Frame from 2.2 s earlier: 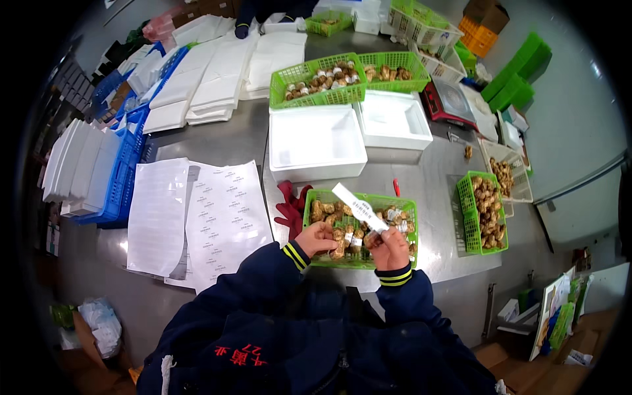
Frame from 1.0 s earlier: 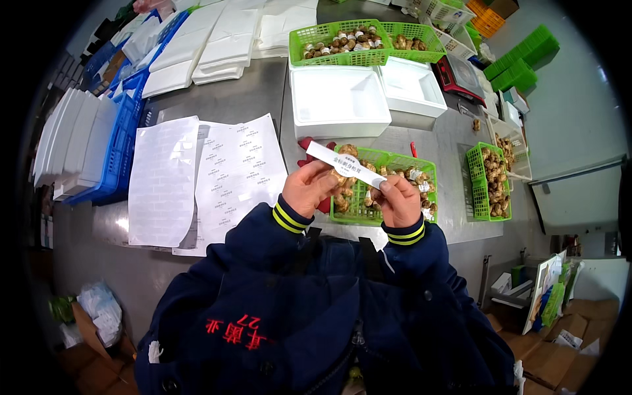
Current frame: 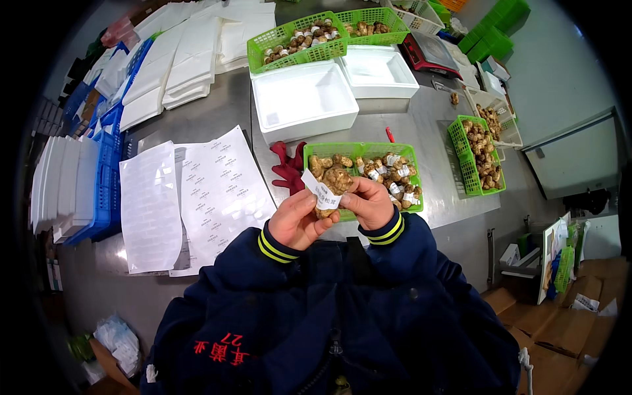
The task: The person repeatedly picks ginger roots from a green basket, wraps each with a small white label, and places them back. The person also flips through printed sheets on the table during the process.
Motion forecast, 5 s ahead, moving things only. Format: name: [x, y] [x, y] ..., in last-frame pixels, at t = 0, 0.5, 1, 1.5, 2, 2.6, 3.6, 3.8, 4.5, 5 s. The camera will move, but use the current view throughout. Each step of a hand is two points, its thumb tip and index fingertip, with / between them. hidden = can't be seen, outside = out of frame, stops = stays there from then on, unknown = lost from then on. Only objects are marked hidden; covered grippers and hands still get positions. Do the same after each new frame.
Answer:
brown ginger-like root: [331, 190] [359, 222] [325, 178] [309, 192] [304, 215] [368, 181] hidden hidden hidden hidden
white label strip: [324, 195] [347, 221] [324, 184] [312, 195] [306, 220] [367, 177] hidden hidden hidden hidden
white label strip: hidden hidden hidden hidden hidden hidden hidden hidden [224, 259] [232, 248]
printed label sheet: [221, 194] [221, 194] [221, 194] [221, 194] [221, 194] [221, 194] [210, 219] [211, 214] [217, 208] [227, 190]
left hand: [309, 194]/[329, 191] [338, 222]/[357, 207] [318, 189]/[321, 177] [303, 199]/[299, 172] [313, 229]/[306, 184] [282, 248]/[277, 234] [220, 269]/[221, 265] [223, 266]/[222, 261] [221, 264]/[220, 258] [231, 254]/[230, 249]
right hand: [340, 197]/[344, 200] [353, 218]/[341, 185] [326, 204]/[338, 178] [323, 206]/[308, 191] [326, 222]/[313, 230] [360, 189]/[367, 189] [226, 264]/[220, 258] [227, 259]/[222, 255] [226, 252]/[223, 249] [241, 246]/[230, 241]

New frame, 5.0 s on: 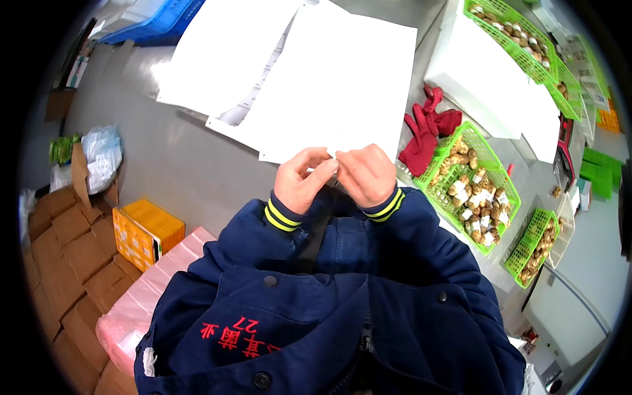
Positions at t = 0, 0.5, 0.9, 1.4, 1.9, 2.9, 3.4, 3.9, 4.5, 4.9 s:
brown ginger-like root: hidden hidden [475, 167] [459, 152] [480, 187] [497, 200] [496, 222] [492, 204] [504, 199] [499, 194]
white label strip: [334, 158] [444, 172] [500, 206] [512, 218] [514, 199] [521, 212] [519, 233] [509, 213] [516, 209] [511, 205]
left hand: [328, 164]/[325, 154] [381, 159]/[382, 159] [451, 172]/[451, 162] [453, 159]/[455, 156] [471, 179]/[472, 171] [471, 186]/[475, 187] [478, 212]/[484, 199] [474, 195]/[478, 189] [479, 189]/[478, 182] [473, 184]/[472, 170]
right hand: [346, 165]/[345, 153] [436, 173]/[445, 165] [485, 219]/[486, 219] [499, 239]/[497, 237] [497, 219]/[494, 217] [479, 201]/[477, 202] [475, 204]/[474, 181] [478, 198]/[480, 194] [460, 196]/[475, 198] [465, 204]/[474, 196]

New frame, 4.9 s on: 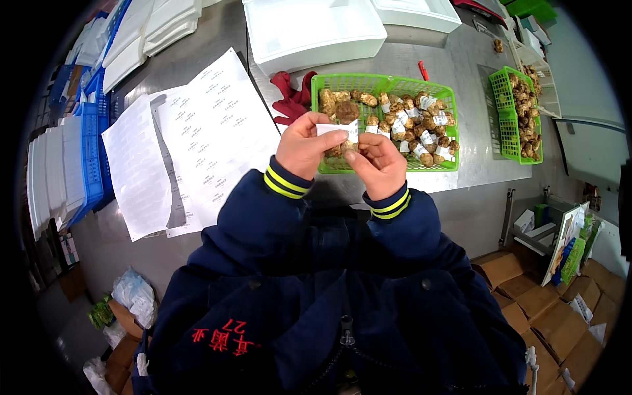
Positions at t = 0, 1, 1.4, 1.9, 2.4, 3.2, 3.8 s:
brown ginger-like root: [348, 126] [385, 143] hidden hidden hidden hidden [383, 155]
white label strip: [346, 132] [386, 144] hidden hidden hidden hidden [383, 155]
white label strip: hidden hidden hidden hidden hidden [237, 176] [251, 164]
printed label sheet: [219, 134] [219, 134] [219, 134] [219, 147] [217, 150] [226, 145] [222, 132]
left hand: [339, 133]/[333, 120] [297, 147]/[299, 137] [243, 193]/[242, 188] [217, 212]/[220, 214] [217, 216]/[221, 210] [205, 219]/[198, 211] [231, 186]/[236, 182]
right hand: [349, 157]/[356, 140] [390, 154]/[396, 147] [362, 146]/[365, 136] [247, 202]/[246, 197] [223, 210]/[222, 202] [238, 158]/[239, 157] [262, 182]/[255, 167]

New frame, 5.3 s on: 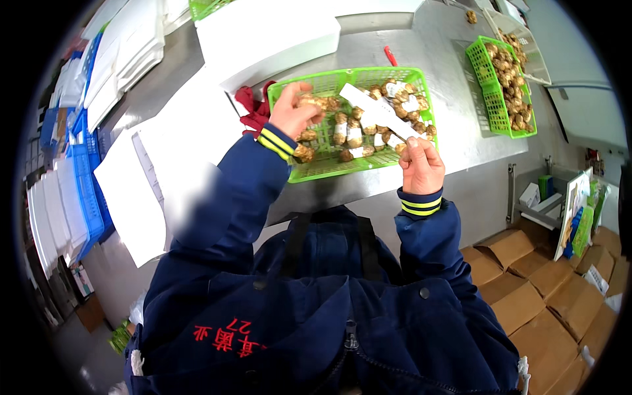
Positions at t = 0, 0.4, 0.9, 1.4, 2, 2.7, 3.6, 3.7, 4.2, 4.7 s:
brown ginger-like root: [318, 103] [279, 144] [267, 142] [287, 146] [294, 153] [296, 121] [289, 149] [287, 150] [341, 120] hidden
white label strip: [380, 114] [295, 130] [282, 136] [298, 150] [300, 165] [302, 123] [306, 151] [305, 151] [349, 116] hidden
printed label sheet: [202, 148] [202, 148] [202, 148] [202, 148] [202, 148] [202, 148] [202, 148] [202, 148] [202, 148] [199, 163]
left hand: [316, 109]/[313, 95] [280, 137]/[281, 131] [269, 138]/[275, 129] [280, 143]/[297, 139] [281, 149]/[314, 141] [290, 123]/[298, 118] [300, 154]/[311, 127] [301, 155]/[310, 128] [207, 212]/[193, 210] [201, 224]/[200, 219]
right hand: [411, 142]/[409, 139] [336, 144]/[334, 143] [322, 149]/[321, 147] [319, 149]/[323, 148] [315, 156]/[322, 131] [306, 146]/[321, 121] [324, 149]/[299, 152] [322, 151]/[298, 156] [341, 121]/[350, 102] [203, 216]/[198, 210]

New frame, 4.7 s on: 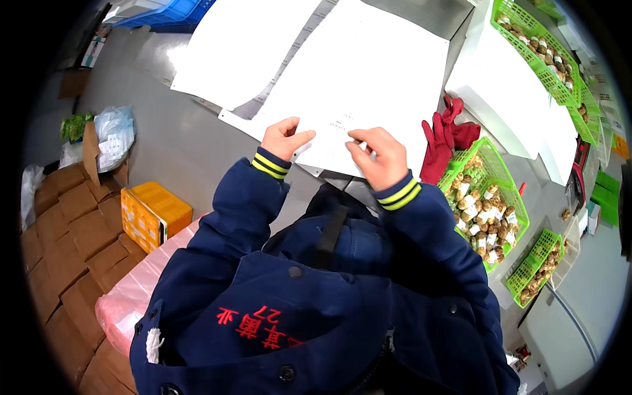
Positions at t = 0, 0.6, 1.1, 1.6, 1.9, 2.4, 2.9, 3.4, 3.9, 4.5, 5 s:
brown ginger-like root: [472, 157] [472, 157] [472, 157] [472, 157] [472, 157] [472, 157] [472, 157] [464, 151] [465, 173] [432, 153] [438, 152]
white label strip: hidden hidden [336, 146] [379, 136] [383, 145] [437, 174] [503, 221] [502, 225] [498, 194] [466, 160] [462, 157]
left hand: [310, 134]/[311, 128] [332, 146]/[330, 134] [330, 149]/[328, 137] [286, 128]/[276, 103] [373, 149]/[374, 152] [407, 167]/[407, 169] [461, 172]/[466, 165] [458, 157]/[457, 155] [473, 146]/[477, 169] [437, 161]/[441, 147] [433, 162]/[440, 143]
right hand: [354, 146]/[354, 135] [347, 141]/[346, 132] [348, 144]/[346, 133] [414, 128]/[413, 124] [381, 168]/[383, 156] [457, 183]/[465, 172] [501, 251]/[501, 249] [498, 254]/[497, 252] [501, 229]/[498, 226] [482, 196]/[477, 196] [480, 191]/[476, 192]

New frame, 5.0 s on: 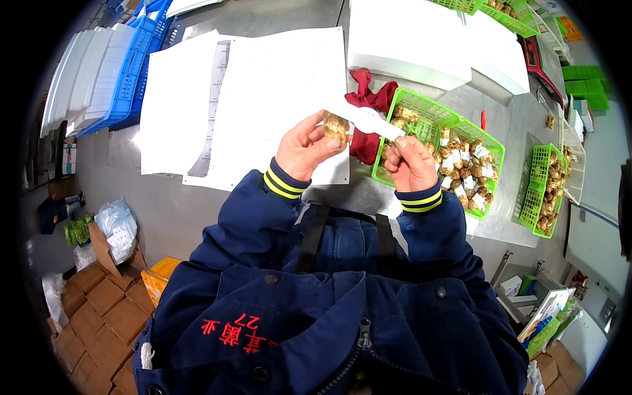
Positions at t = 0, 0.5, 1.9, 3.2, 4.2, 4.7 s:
brown ginger-like root: [336, 128] [346, 124] [344, 146] [341, 120] [340, 131] [329, 145]
white label strip: [365, 119] [347, 131] [328, 153] [326, 125] [342, 132] [332, 144]
left hand: [333, 140]/[337, 120] [336, 136]/[338, 117] [316, 170]/[333, 144] [325, 138]/[314, 111] [326, 136]/[318, 127] [323, 149]/[318, 111]
right hand: [403, 141]/[399, 144] [388, 147]/[386, 147] [342, 150]/[334, 137] [350, 141]/[350, 119] [353, 150]/[343, 132] [355, 151]/[332, 160]

